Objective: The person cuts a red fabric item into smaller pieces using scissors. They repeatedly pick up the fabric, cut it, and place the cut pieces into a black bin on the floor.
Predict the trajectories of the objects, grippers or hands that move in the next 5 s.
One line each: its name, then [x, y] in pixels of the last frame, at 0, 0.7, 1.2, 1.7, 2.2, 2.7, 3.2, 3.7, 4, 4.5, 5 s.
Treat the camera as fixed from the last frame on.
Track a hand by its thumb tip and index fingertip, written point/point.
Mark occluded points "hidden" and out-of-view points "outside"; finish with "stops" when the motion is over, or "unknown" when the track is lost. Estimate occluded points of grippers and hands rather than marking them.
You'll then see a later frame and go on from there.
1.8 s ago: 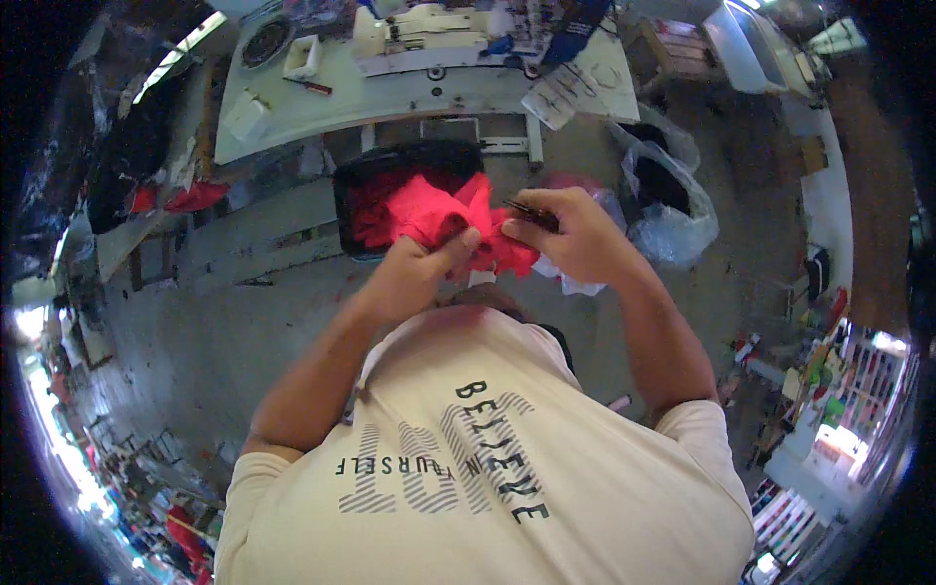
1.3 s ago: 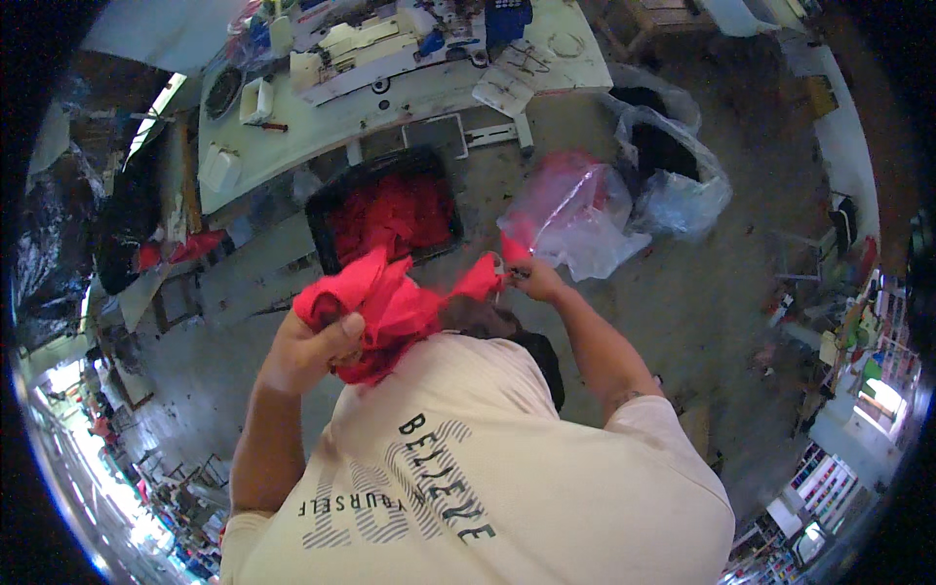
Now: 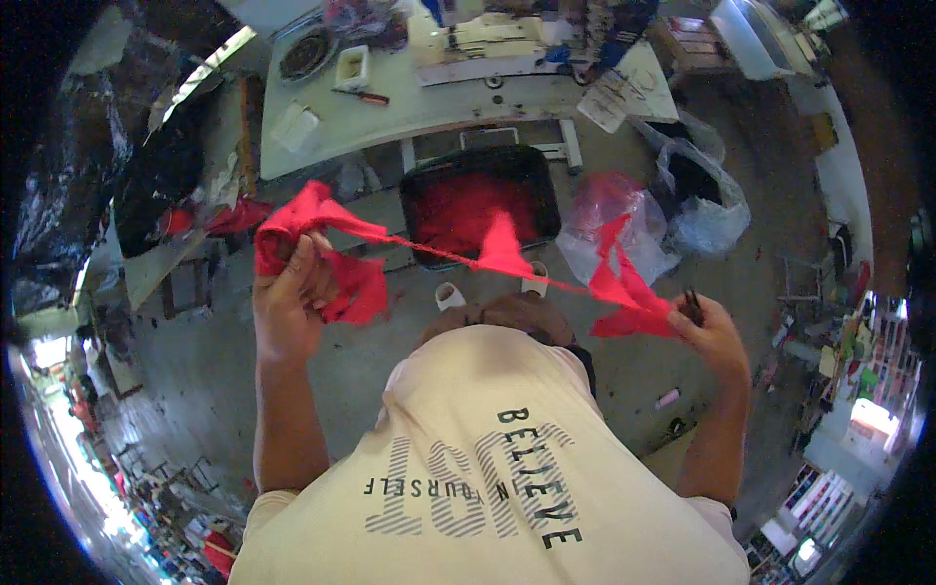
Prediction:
bunch of red fabric pieces: [314, 241] [303, 288] [364, 305] [365, 320] [247, 301] [312, 307] [226, 289] [196, 317] [224, 318] [300, 307] [328, 309]
small black thread scissors: [692, 307] [569, 278] [431, 250] [440, 334] [411, 274] [366, 285] [392, 262] [370, 276] [405, 269] [369, 272] [371, 356]
left hand: [300, 238]/[321, 245] [272, 296]/[296, 304] [363, 293]/[381, 293] [336, 292]/[359, 312] [206, 324]/[239, 347] [329, 317]/[347, 319] [208, 307]/[212, 310] [131, 324]/[147, 333] [222, 307]/[237, 313] [304, 305]/[328, 308] [313, 309]/[332, 326]
right hand: [669, 316]/[672, 321] [394, 298]/[384, 294] [401, 279]/[387, 277] [412, 358]/[417, 335] [392, 299]/[395, 295] [350, 312]/[346, 290] [388, 325]/[367, 280] [364, 314]/[341, 280] [394, 310]/[392, 303] [351, 302]/[341, 298] [360, 369]/[362, 358]

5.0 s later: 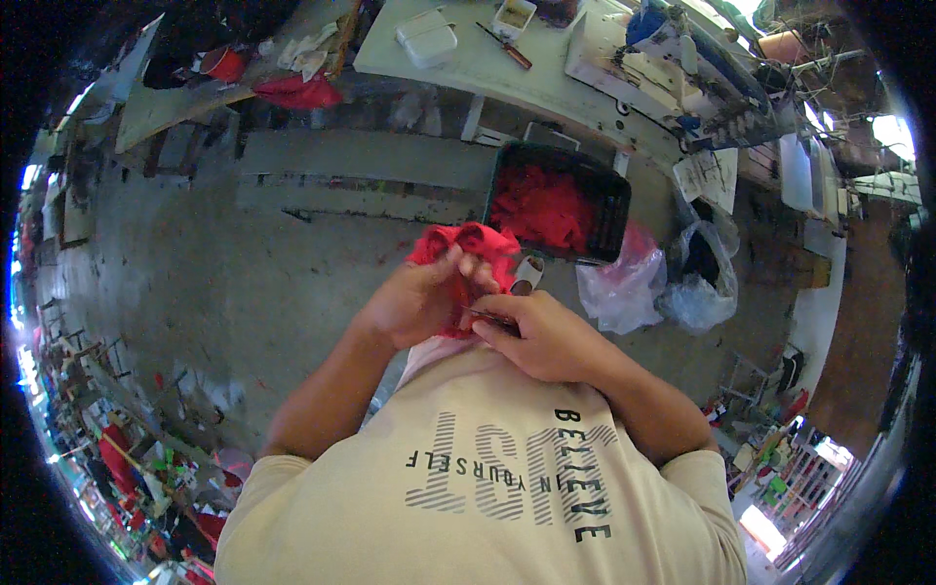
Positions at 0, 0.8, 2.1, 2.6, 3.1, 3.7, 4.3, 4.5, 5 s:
bunch of red fabric pieces: [465, 252] [474, 217] [508, 222] [501, 273] [440, 180] [471, 173] [564, 281] [597, 279] [575, 250]
small black thread scissors: [496, 320] [566, 316] [665, 313] [572, 279] [585, 245] [705, 262] [680, 285] [600, 360] [617, 357]
left hand: [447, 244]/[465, 273] [513, 247]/[523, 243] [531, 172]/[548, 210] [548, 275]/[536, 281] [392, 139]/[383, 165] [492, 180]/[490, 151] [557, 248]/[575, 262] [567, 252]/[585, 265] [533, 210]/[551, 225]
right hand: [482, 331]/[474, 318] [564, 321]/[550, 299] [643, 313]/[637, 291] [557, 308]/[560, 271] [569, 270]/[547, 253] [663, 257]/[665, 257] [619, 292]/[616, 284] [572, 366]/[562, 351] [602, 363]/[597, 348]

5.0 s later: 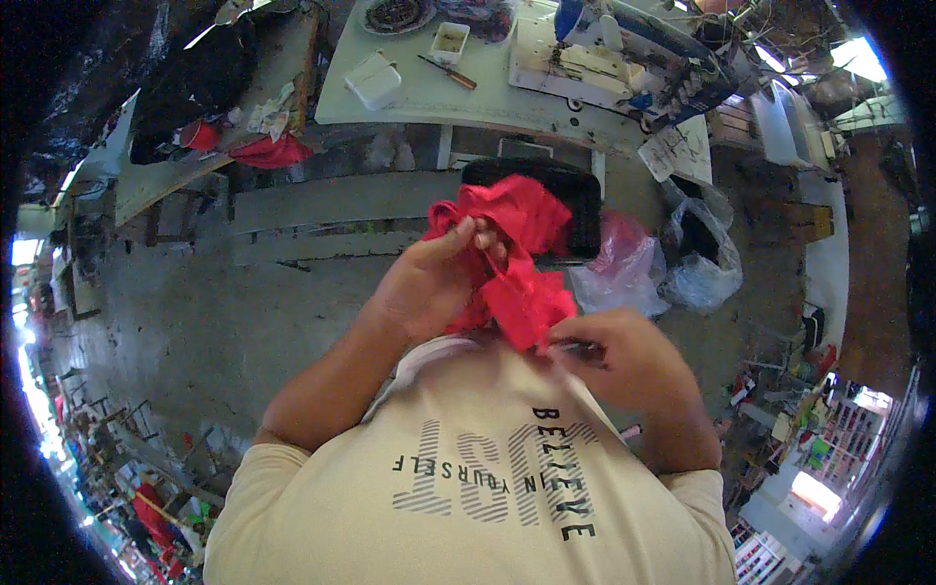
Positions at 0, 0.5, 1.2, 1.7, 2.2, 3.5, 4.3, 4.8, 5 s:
bunch of red fabric pieces: [509, 252] [460, 211] [525, 237] [554, 248] [535, 209] [651, 230] [597, 238] [603, 262] [607, 265]
small black thread scissors: [576, 348] [602, 297] [591, 272] [610, 268] [675, 209] [733, 145] [689, 206] [661, 294] [676, 286]
left hand: [462, 222]/[482, 232] [507, 236]/[518, 200] [565, 294]/[573, 262] [577, 265]/[580, 238] [552, 224]/[539, 203] [619, 205]/[626, 214] [622, 237]/[620, 207] [621, 274]/[618, 235] [619, 277]/[617, 238]
right hand: [561, 356]/[554, 343] [594, 296]/[583, 265] [583, 279]/[576, 265] [595, 290]/[584, 257] [662, 217]/[645, 211] [731, 155]/[720, 156] [679, 207]/[669, 204] [638, 315]/[639, 281] [650, 305]/[646, 285]

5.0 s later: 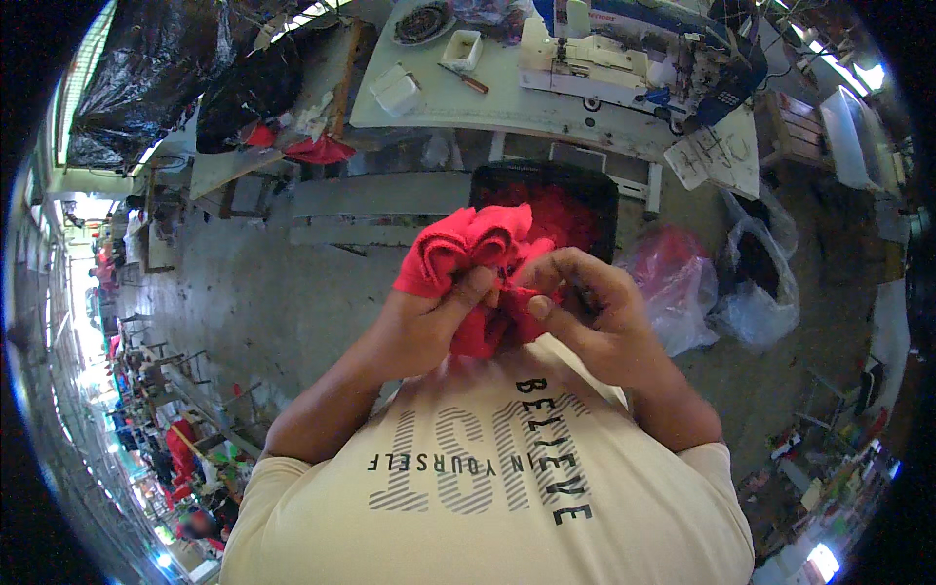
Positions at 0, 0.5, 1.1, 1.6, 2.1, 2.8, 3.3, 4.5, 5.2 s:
bunch of red fabric pieces: [475, 263] [477, 251] [409, 213] [420, 246] [357, 279] [259, 301] [313, 287] [327, 242] [380, 265]
small black thread scissors: [579, 300] [624, 240] [735, 214] [581, 232] hidden hidden [483, 202] [460, 272] [412, 266]
left hand: [489, 277]/[503, 237] [483, 272]/[503, 231] [379, 204]/[402, 215] [333, 210]/[356, 245] [271, 257]/[301, 282] [180, 311]/[204, 316] [320, 276]/[327, 289] [279, 258]/[295, 280] [383, 261]/[407, 272]
right hand: [529, 315]/[537, 293] [588, 267]/[593, 245] [709, 212]/[714, 206] [563, 229]/[550, 225] [455, 302]/[453, 253] [384, 315]/[374, 290] [450, 230]/[451, 208] [440, 284]/[448, 275] [402, 278]/[396, 252]

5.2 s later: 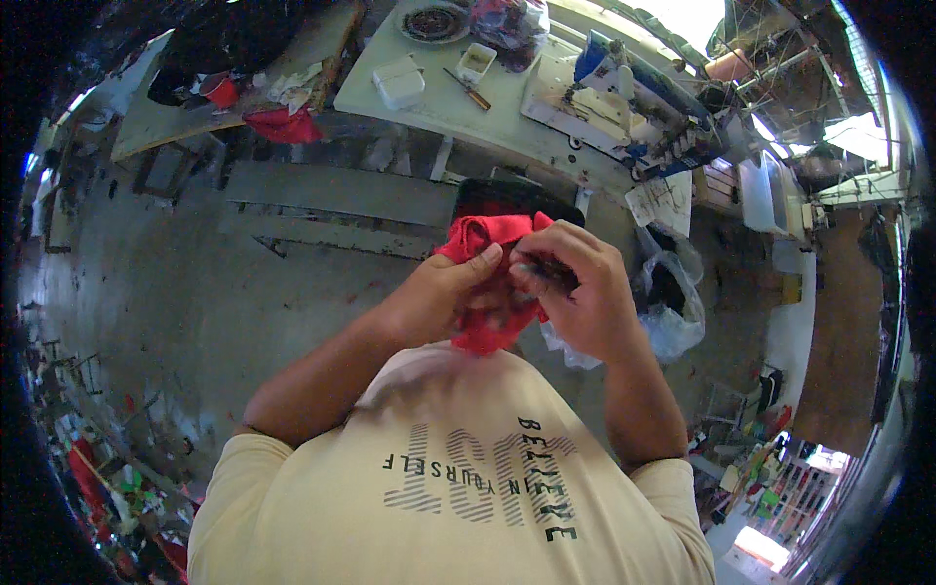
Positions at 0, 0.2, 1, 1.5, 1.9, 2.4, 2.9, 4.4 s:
bunch of red fabric pieces: [490, 263] [468, 274] [369, 207] [427, 212] [505, 260] [517, 268] [489, 225] [563, 220]
small black thread scissors: [544, 268] [542, 273] hidden hidden [572, 207] [562, 285] [544, 244] [576, 251]
left hand: [497, 259]/[515, 274] [485, 266]/[488, 279] [333, 150]/[339, 198] [427, 182]/[429, 213] [478, 240]/[492, 244] [500, 237]/[510, 246] [499, 219]/[515, 235] [554, 219]/[570, 220]
right hand: [523, 278]/[526, 251] [515, 308]/[514, 266] [425, 290]/[393, 257] [552, 244]/[532, 249] [545, 216]/[525, 217] [555, 300]/[553, 291] [524, 245]/[514, 231] [560, 255]/[559, 239]

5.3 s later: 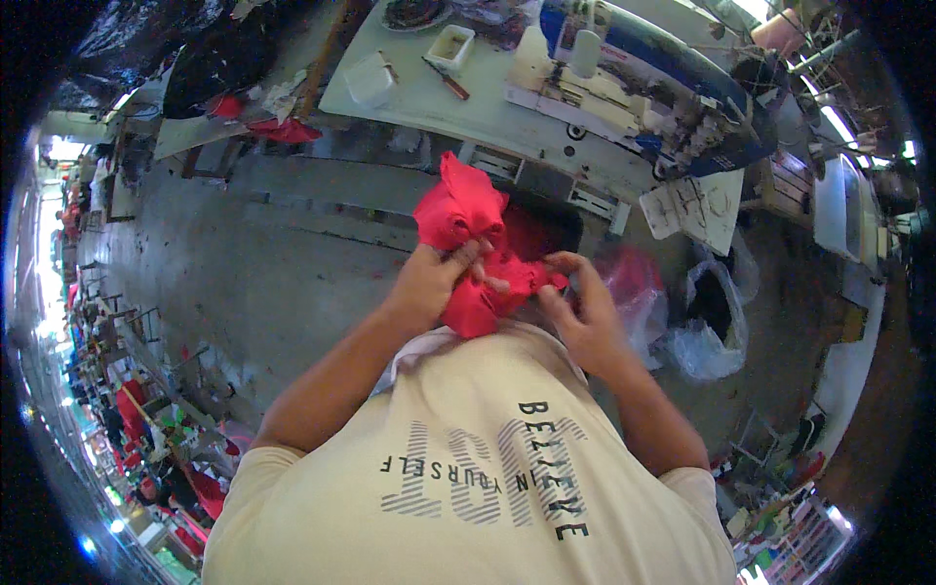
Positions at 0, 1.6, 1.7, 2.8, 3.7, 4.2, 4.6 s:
bunch of red fabric pieces: [471, 241] [502, 241] [502, 241] [500, 246] [484, 258] [459, 292] [485, 247]
left hand: [481, 247]/[490, 247] [514, 277]/[525, 238] [513, 277]/[525, 239] [508, 289]/[533, 242] [504, 294]/[532, 239] [480, 279]/[519, 226] [487, 230]/[505, 206]
right hand: [542, 290]/[542, 274] [532, 259]/[541, 281] [531, 259]/[541, 281] [507, 273]/[508, 287] [495, 277]/[504, 288] [505, 258]/[514, 275] [581, 297]/[571, 317]

